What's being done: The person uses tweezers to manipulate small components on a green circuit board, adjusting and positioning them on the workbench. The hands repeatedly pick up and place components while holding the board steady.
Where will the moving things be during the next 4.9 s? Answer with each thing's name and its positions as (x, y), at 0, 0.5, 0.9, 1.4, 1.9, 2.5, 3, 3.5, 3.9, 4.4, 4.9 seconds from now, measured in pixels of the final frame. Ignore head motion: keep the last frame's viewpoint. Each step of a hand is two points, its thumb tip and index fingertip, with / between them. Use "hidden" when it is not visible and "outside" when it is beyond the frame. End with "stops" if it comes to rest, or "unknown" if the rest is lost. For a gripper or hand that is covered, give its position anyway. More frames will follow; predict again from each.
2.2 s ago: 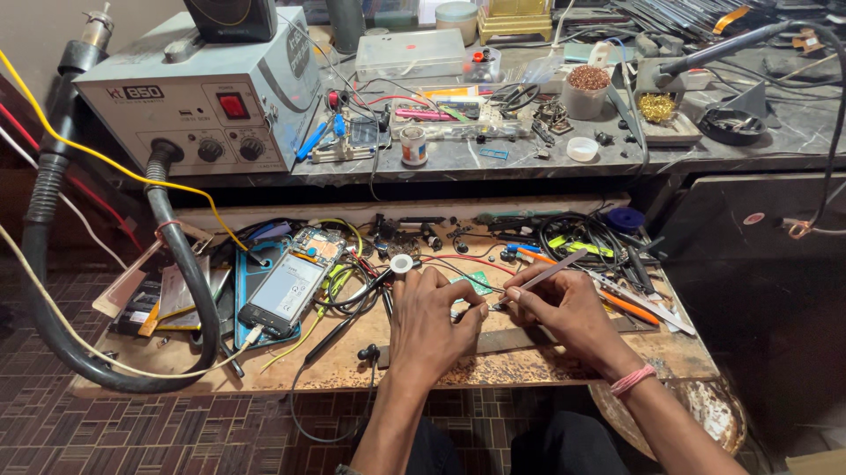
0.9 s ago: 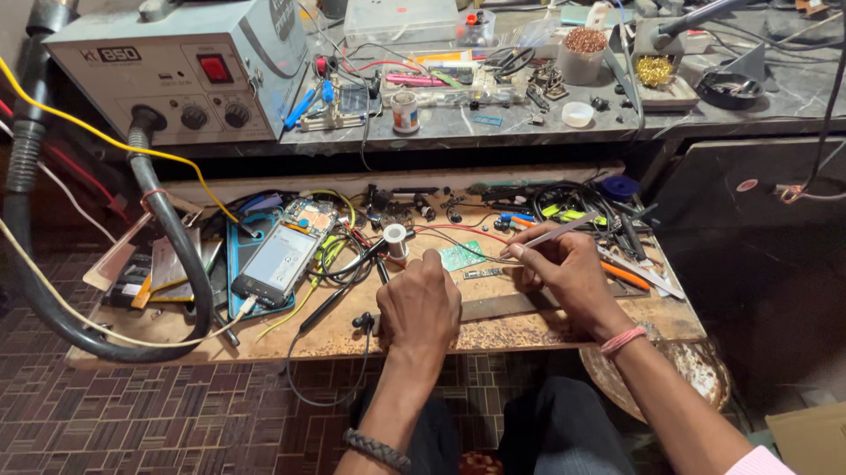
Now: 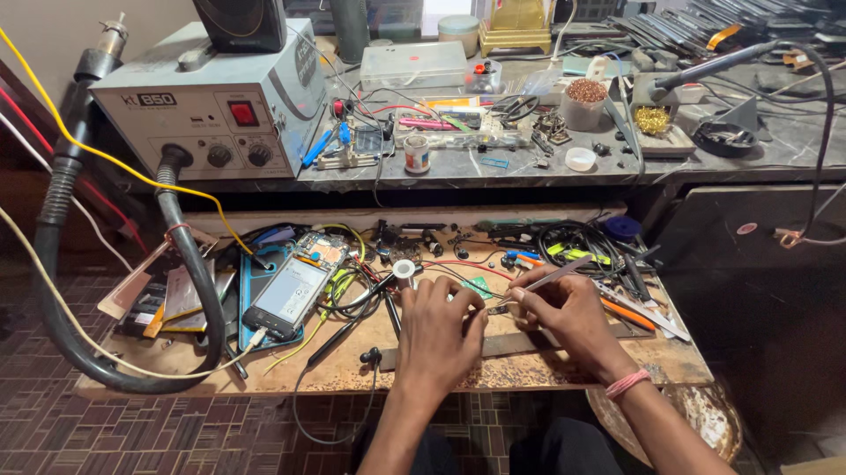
metal tweezers: (549, 278) (546, 278) (547, 280) (544, 282) (542, 283) (544, 278) (544, 278) (593, 264) (587, 264) (605, 261) (514, 300)
small narrow dark circuit strip: (496, 310) (493, 309) (493, 310) (493, 311) (494, 311) (496, 311) (496, 310) (465, 289) (492, 303) (481, 298) hidden
left hand: (484, 317)/(474, 307) (481, 315)/(475, 311) (481, 316)/(477, 309) (483, 316)/(478, 309) (483, 316)/(478, 310) (483, 317)/(479, 311) (486, 315)/(478, 310) (466, 297)/(465, 285) (487, 315)/(486, 305) (463, 305)/(453, 277) (459, 304)/(455, 282)
right hand: (518, 295)/(513, 291) (517, 297)/(513, 294) (517, 298)/(512, 293) (517, 297)/(512, 296) (515, 296)/(511, 294) (518, 294)/(512, 293) (517, 296)/(512, 294) (550, 268)/(545, 272) (547, 268)/(540, 269) (576, 251)/(564, 250) (498, 303)/(500, 283)

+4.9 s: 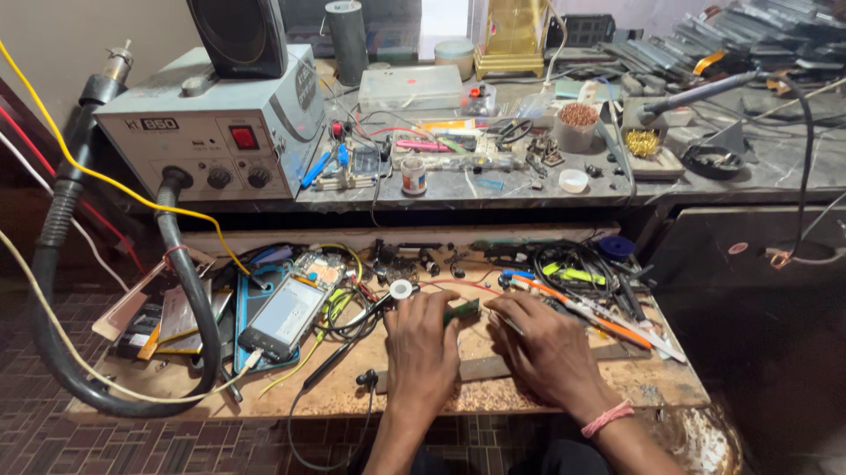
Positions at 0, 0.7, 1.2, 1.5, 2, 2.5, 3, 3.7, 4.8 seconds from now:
metal tweezers: (509, 322) (502, 297) (501, 291) (510, 302) stops
green circuit board: (461, 310) (467, 315) (467, 316) (470, 318) (470, 318) (470, 319) (468, 318) (485, 328) (484, 321)
left hand: (455, 325)/(451, 303) (455, 328)/(457, 314) (454, 332)/(460, 315) (464, 334)/(465, 322) (468, 333)/(466, 313) (474, 331)/(465, 326) (471, 331)/(457, 308) (486, 343)/(482, 335) (482, 335)/(470, 309)
right hand: (493, 325)/(495, 305) (512, 325)/(504, 305) (505, 324)/(502, 305) (522, 316)/(519, 296) (571, 303)/(567, 289) (557, 299)/(548, 285) (552, 303)/(546, 282) (544, 298)/(548, 285) (520, 310)/(530, 306)

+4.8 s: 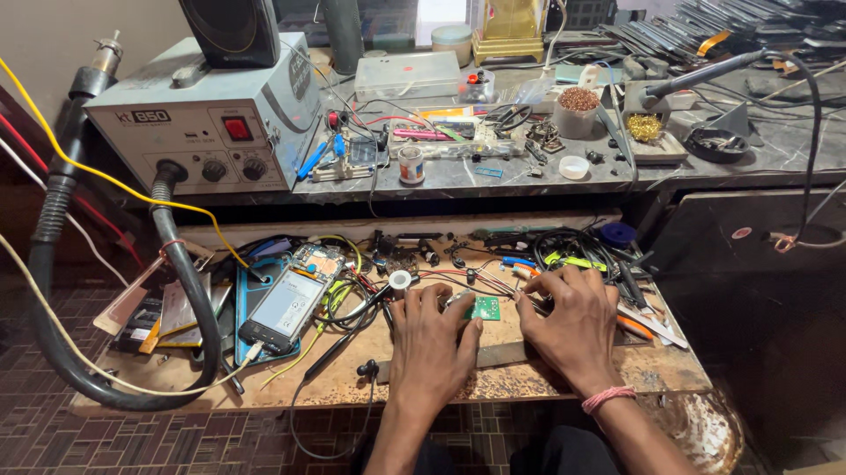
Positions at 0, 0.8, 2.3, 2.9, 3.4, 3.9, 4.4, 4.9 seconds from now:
metal tweezers: (506, 292) (513, 285) (532, 278) (535, 278) (531, 279) (535, 282) stops
right hand: (519, 297)/(530, 292) (523, 291)/(534, 286) (520, 279)/(528, 281) (510, 293)/(509, 292) (501, 302)/(509, 292) (502, 302)/(507, 301) (501, 304)/(505, 293) (503, 302)/(507, 291)

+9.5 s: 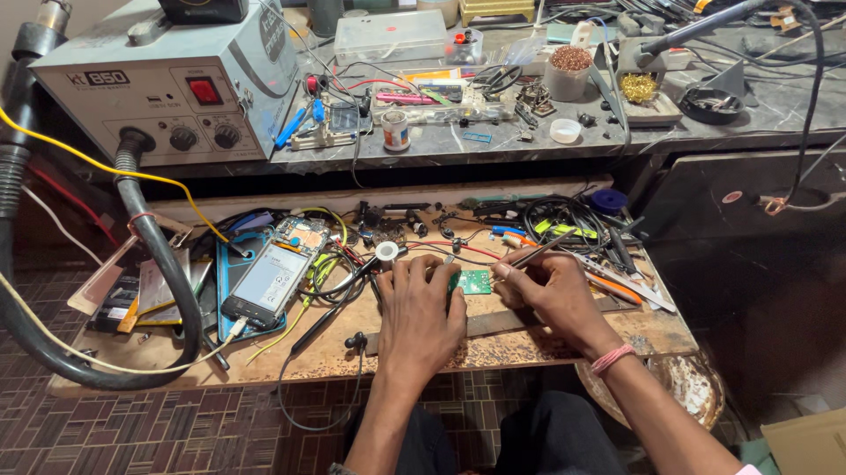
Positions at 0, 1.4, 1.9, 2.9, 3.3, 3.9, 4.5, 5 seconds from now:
metal tweezers: (531, 256) (525, 264) (537, 266) (526, 272) (521, 266) (475, 283) (475, 278) (487, 286)
green circuit board: (472, 282) (469, 284) (469, 284) (463, 279) (462, 278) (461, 278) stops
left hand: (459, 294)/(451, 269) (460, 297)/(457, 267) (458, 297)/(457, 267) (447, 293)/(453, 262) (446, 294)/(450, 261) (449, 296)/(457, 264) (447, 295)/(457, 259) (442, 290)/(452, 258)
right hand: (500, 269)/(497, 275) (501, 278)/(497, 279) (500, 280)/(493, 277) (508, 275)/(497, 261) (515, 269)/(511, 264) (487, 290)/(490, 281) (484, 290)/(482, 272) (482, 294)/(482, 283)

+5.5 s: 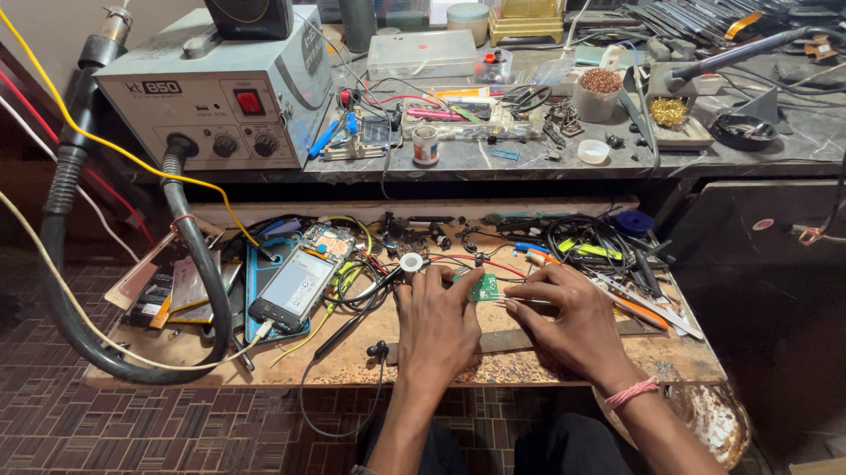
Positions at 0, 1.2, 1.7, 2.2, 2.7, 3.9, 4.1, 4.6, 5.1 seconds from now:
metal tweezers: (520, 301) (505, 286) (518, 295) (503, 293) (529, 304) stops
left hand: (466, 303)/(476, 270) (469, 301)/(478, 271) (484, 297)/(477, 270) (484, 296)/(473, 295) (470, 277)/(458, 270) (473, 278)/(469, 259) stops

